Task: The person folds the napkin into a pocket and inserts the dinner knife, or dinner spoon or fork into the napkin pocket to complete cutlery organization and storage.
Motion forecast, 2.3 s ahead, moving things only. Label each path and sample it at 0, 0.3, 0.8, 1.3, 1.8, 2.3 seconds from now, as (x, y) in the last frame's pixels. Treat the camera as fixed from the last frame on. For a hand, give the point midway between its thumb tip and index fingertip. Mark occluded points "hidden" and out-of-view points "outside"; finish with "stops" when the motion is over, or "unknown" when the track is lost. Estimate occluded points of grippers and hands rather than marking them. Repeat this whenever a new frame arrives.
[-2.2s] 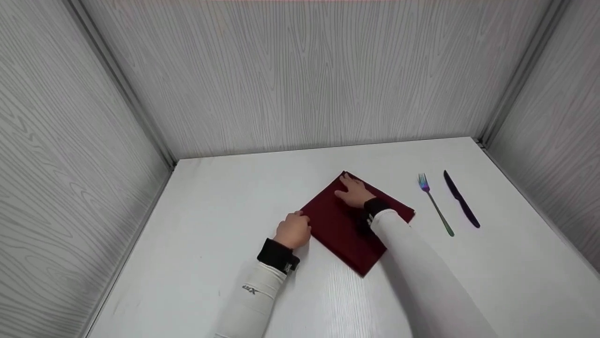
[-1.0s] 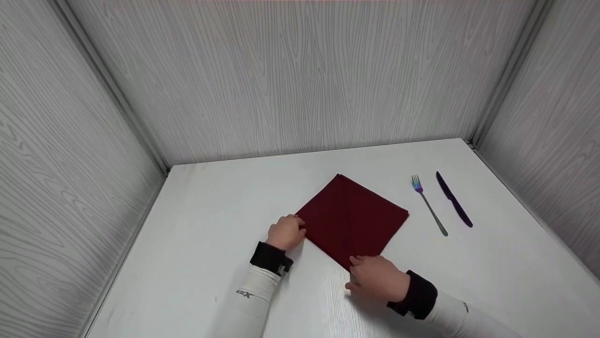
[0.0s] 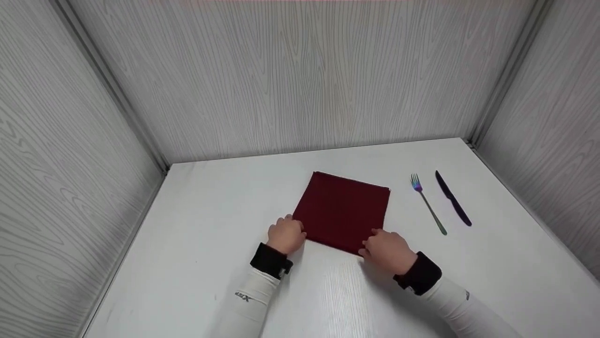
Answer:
right hand: (363, 248) (369, 240) (369, 238) (372, 243) (370, 241) (372, 233)

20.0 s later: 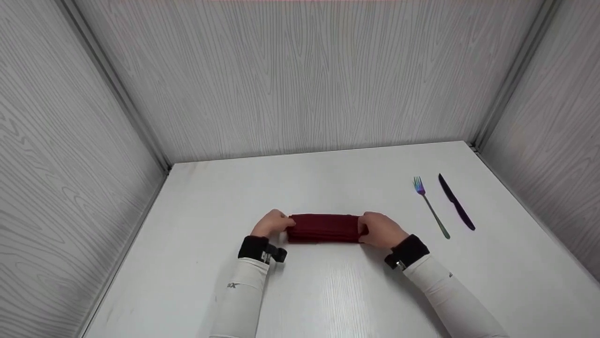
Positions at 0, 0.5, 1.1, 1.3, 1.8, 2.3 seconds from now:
dark red cloth napkin: (332, 228) (334, 229) (336, 230) (337, 230) (339, 218) hidden
left hand: (287, 222) (286, 226) (298, 228) (300, 232) (304, 231) unknown
right hand: (357, 233) (367, 225) (371, 233) (375, 237) (375, 228) unknown

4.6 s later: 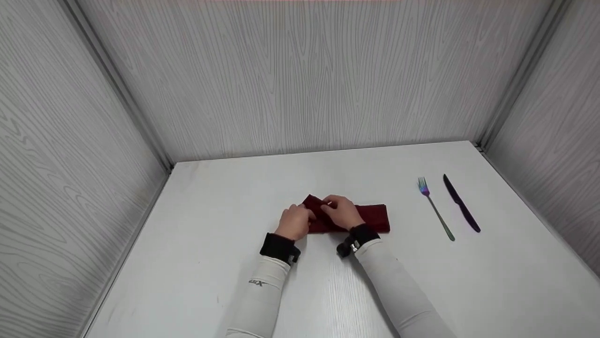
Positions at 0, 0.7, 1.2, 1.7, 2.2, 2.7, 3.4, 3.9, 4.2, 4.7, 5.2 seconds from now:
left hand: (308, 217) (303, 211) (303, 211) (305, 212) (299, 213) (300, 208) (294, 207) (295, 206) (294, 207) (303, 205) unknown
right hand: (317, 202) (313, 216) (313, 218) (311, 216) (309, 218) stops

